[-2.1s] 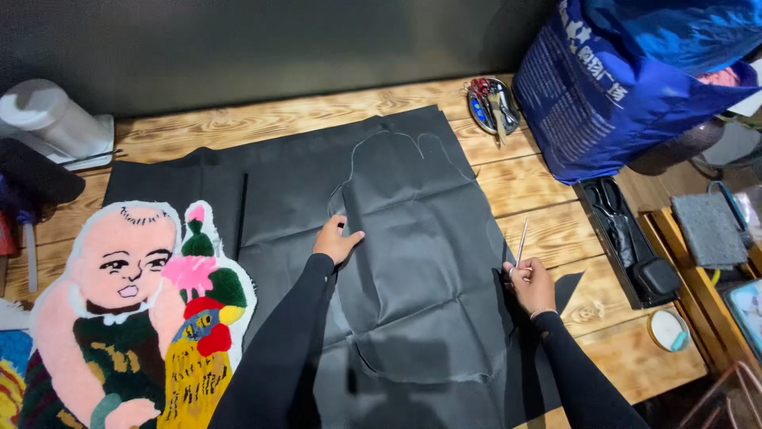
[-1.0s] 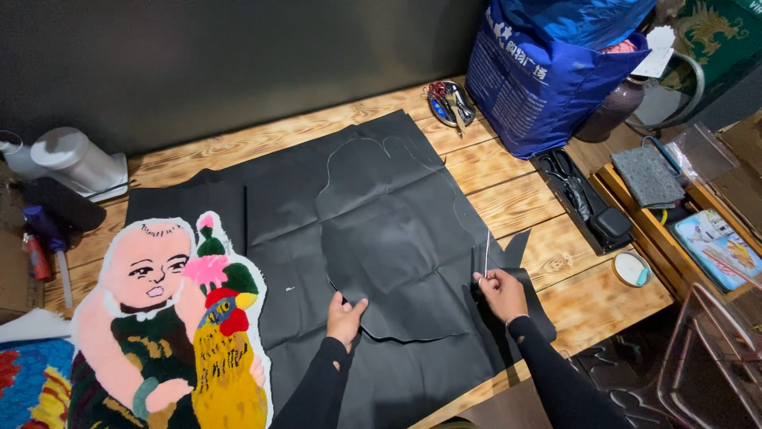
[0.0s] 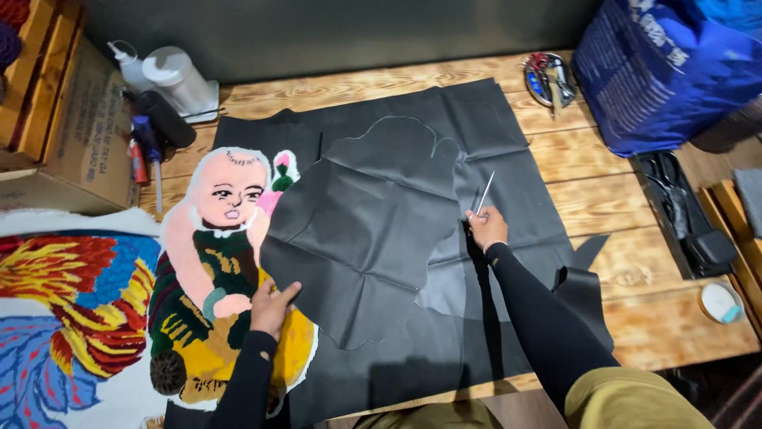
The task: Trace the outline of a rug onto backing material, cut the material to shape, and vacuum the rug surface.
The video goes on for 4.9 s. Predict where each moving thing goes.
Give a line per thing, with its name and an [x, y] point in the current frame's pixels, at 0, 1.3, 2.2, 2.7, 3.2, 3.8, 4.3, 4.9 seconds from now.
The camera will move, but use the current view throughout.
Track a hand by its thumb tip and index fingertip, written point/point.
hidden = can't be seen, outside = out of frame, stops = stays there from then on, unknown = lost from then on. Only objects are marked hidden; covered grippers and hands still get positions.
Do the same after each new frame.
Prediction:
small silver scissors: [482, 200] [510, 249] [555, 220] [541, 214] [574, 246] [576, 244] stops
black cut-out backing piece: [363, 232] [395, 202] [418, 187] [428, 182] [429, 186] [458, 187] stops
left hand: [297, 286]/[289, 279] [304, 150]/[290, 127] [428, 254]/[422, 263] [475, 243]/[473, 245] [524, 231]/[517, 235] [561, 225]/[557, 228] [566, 225]/[562, 226] [561, 224]/[554, 230]
right hand: [467, 212]/[478, 219] [500, 265]/[507, 267] [545, 236]/[548, 235] [533, 228]/[534, 231] [574, 253]/[573, 266] [577, 252]/[566, 264] [576, 253]/[567, 265] [579, 255]/[579, 271]

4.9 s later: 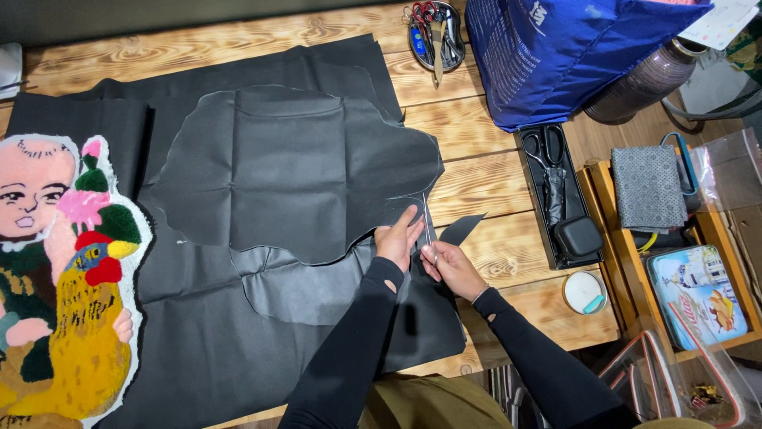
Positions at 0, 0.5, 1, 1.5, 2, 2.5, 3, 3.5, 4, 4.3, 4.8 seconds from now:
black cut-out backing piece: [294, 174] [298, 177] [301, 179] [301, 182] [302, 181] [305, 175] [305, 175] [308, 176] [312, 176] [316, 176] [322, 177]
left hand: [414, 209]/[412, 215] [412, 216]/[409, 219] [414, 222]/[411, 225] [411, 230]/[404, 235] [409, 234]/[402, 238] [408, 234]/[409, 236] [408, 237]/[407, 239] [408, 238]/[408, 240] [410, 241]/[411, 244] stops
right hand: [425, 247]/[426, 264] [433, 255]/[436, 270] [449, 250]/[450, 267] [447, 249]/[451, 268] [454, 249]/[471, 263] [449, 236]/[464, 254] [449, 237]/[463, 253] [449, 237]/[463, 251] [448, 235]/[461, 248] stops

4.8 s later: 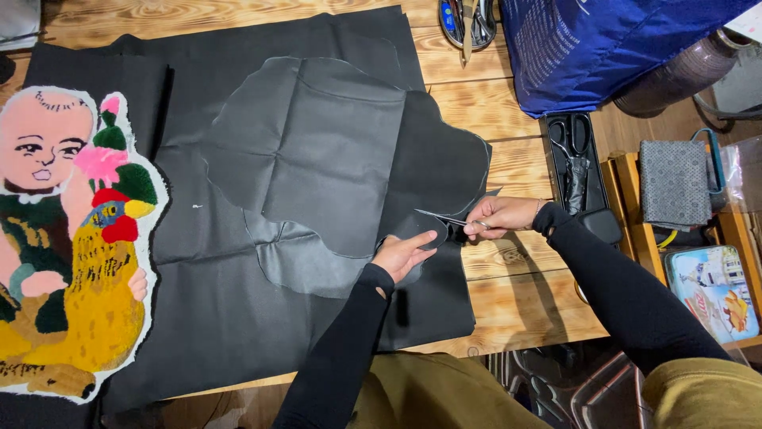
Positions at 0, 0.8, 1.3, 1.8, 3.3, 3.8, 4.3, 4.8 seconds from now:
small silver scissors: [452, 219] [453, 220] [523, 185] [465, 155] [372, 262] [337, 251] [327, 245] [326, 244]
black cut-out backing piece: [344, 156] [345, 156] [346, 160] [354, 175] [323, 139] [304, 149] [298, 149] [295, 148]
left hand: [431, 234]/[429, 235] [431, 233]/[429, 237] [426, 246]/[424, 248] [382, 243]/[380, 261] [306, 248]/[306, 251] [292, 261]/[288, 247] [286, 263]/[282, 250] [286, 263]/[283, 254]
right hand: [466, 228]/[476, 243] [468, 230]/[478, 246] [524, 199]/[527, 218] [465, 177]/[470, 173] [386, 278]/[388, 273] [359, 255]/[363, 265] [349, 248]/[351, 257] [348, 244]/[350, 254]

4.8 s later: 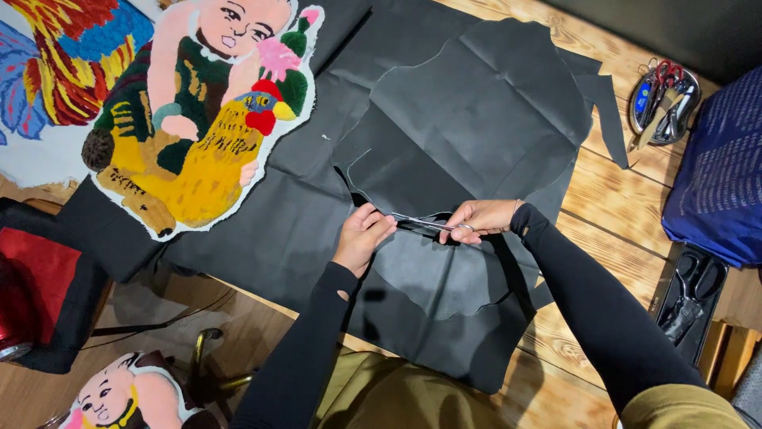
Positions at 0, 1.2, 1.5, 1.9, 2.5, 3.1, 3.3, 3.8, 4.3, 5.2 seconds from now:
small silver scissors: [429, 223] [428, 224] [426, 224] [424, 225] [421, 227] [421, 227] [421, 227] [420, 230] [418, 229] [413, 234]
left hand: [389, 218]/[389, 208] [392, 221]/[391, 212] [391, 220]/[392, 204] [397, 223]/[397, 207] [396, 222]/[396, 204] [400, 225]/[401, 207] [402, 225]/[402, 210] [403, 227]/[404, 208] [404, 228]/[405, 207] [373, 207]/[375, 203]
right hand: [451, 235]/[443, 244] [448, 235]/[444, 244] [445, 237]/[440, 248] [444, 235]/[438, 248] [441, 239]/[434, 250] [440, 238]/[433, 250] [439, 239]/[431, 249] [437, 243]/[429, 253] [434, 243]/[426, 252] [427, 249]/[421, 257]

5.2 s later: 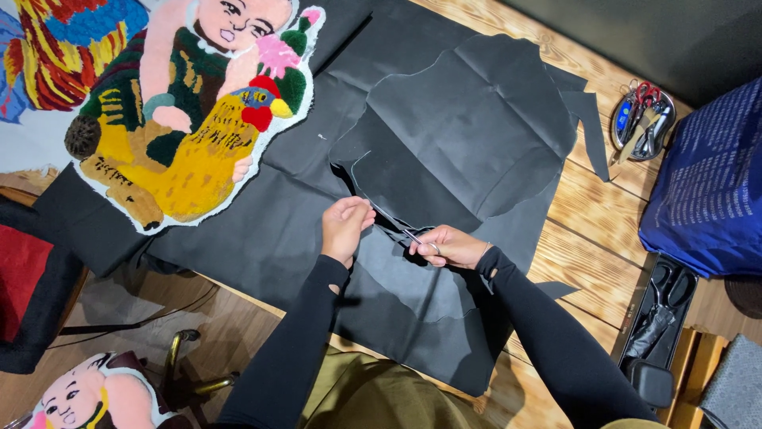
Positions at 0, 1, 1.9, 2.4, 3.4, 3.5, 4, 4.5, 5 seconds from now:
right hand: [418, 247]/[411, 255] [418, 241]/[410, 253] [421, 238]/[415, 249] [419, 243]/[415, 252] [403, 248]/[395, 258] stops

